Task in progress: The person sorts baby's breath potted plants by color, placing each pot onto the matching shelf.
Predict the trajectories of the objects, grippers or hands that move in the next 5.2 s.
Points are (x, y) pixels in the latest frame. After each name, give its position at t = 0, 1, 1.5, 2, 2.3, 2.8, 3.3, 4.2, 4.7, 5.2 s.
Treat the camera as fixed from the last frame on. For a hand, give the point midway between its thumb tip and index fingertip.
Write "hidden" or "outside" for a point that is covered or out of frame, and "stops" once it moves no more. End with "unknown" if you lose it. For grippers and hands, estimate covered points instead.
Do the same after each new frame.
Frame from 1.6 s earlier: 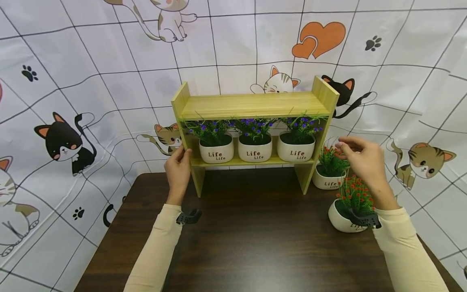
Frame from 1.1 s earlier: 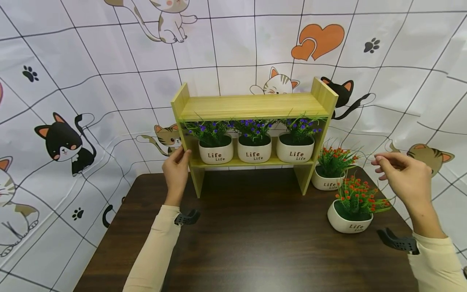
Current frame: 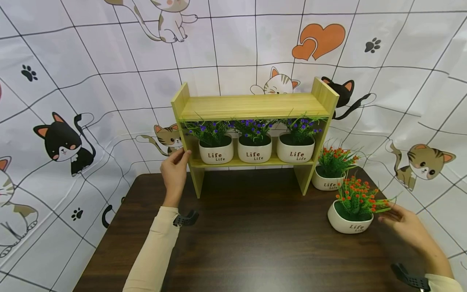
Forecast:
white pot with orange flowers: (352, 213) (351, 212) (351, 212) (350, 211) (350, 206) (347, 195) (343, 181) (331, 154) (317, 135) (302, 116)
right hand: (374, 210) (353, 211) (351, 212) (351, 212) (354, 207) (350, 199) (349, 186) (337, 160) (326, 139) (309, 120)

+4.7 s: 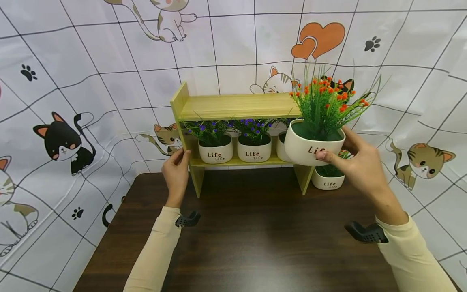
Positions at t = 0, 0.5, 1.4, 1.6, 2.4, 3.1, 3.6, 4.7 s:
white pot with orange flowers: (316, 134) (301, 116) (272, 87) (264, 85) (233, 85) (230, 88) stops
right hand: (325, 138) (308, 119) (280, 88) (270, 87) (240, 87) stops

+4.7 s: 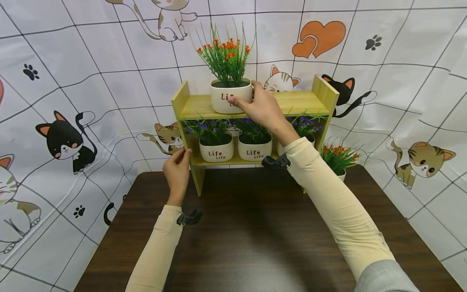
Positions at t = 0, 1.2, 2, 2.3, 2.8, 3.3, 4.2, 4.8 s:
right hand: (239, 88) (276, 85) (316, 92) (330, 99) (348, 113) (362, 127) (369, 153) (349, 168)

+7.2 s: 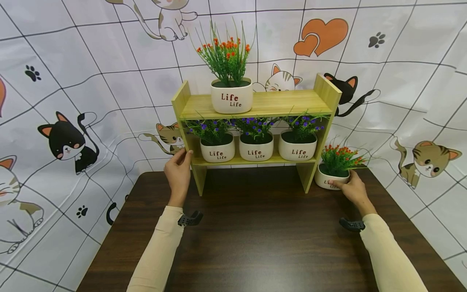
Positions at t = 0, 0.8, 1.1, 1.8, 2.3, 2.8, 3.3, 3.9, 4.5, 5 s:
white pot with orange flowers: (333, 173) (338, 170) (342, 166) (352, 152) (358, 139) (367, 121) (375, 100) (384, 80) (378, 70) (361, 68)
right hand: (334, 173) (338, 171) (341, 168) (351, 157) (359, 143) (366, 127) (374, 110) (383, 88) (377, 80) (362, 78)

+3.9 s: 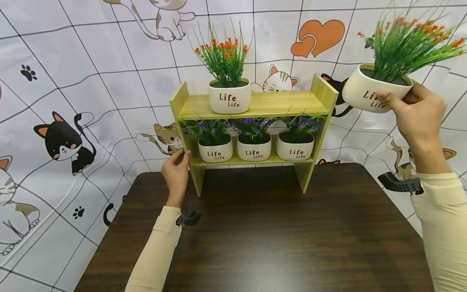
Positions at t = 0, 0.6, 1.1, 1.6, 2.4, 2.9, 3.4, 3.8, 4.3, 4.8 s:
white pot with orange flowers: (379, 80) (374, 70) (357, 68) (333, 68) (296, 75) (288, 77) (284, 83) (282, 83) stops
right hand: (379, 88) (373, 80) (359, 78) (335, 78) (300, 81) (291, 84) (287, 87) stops

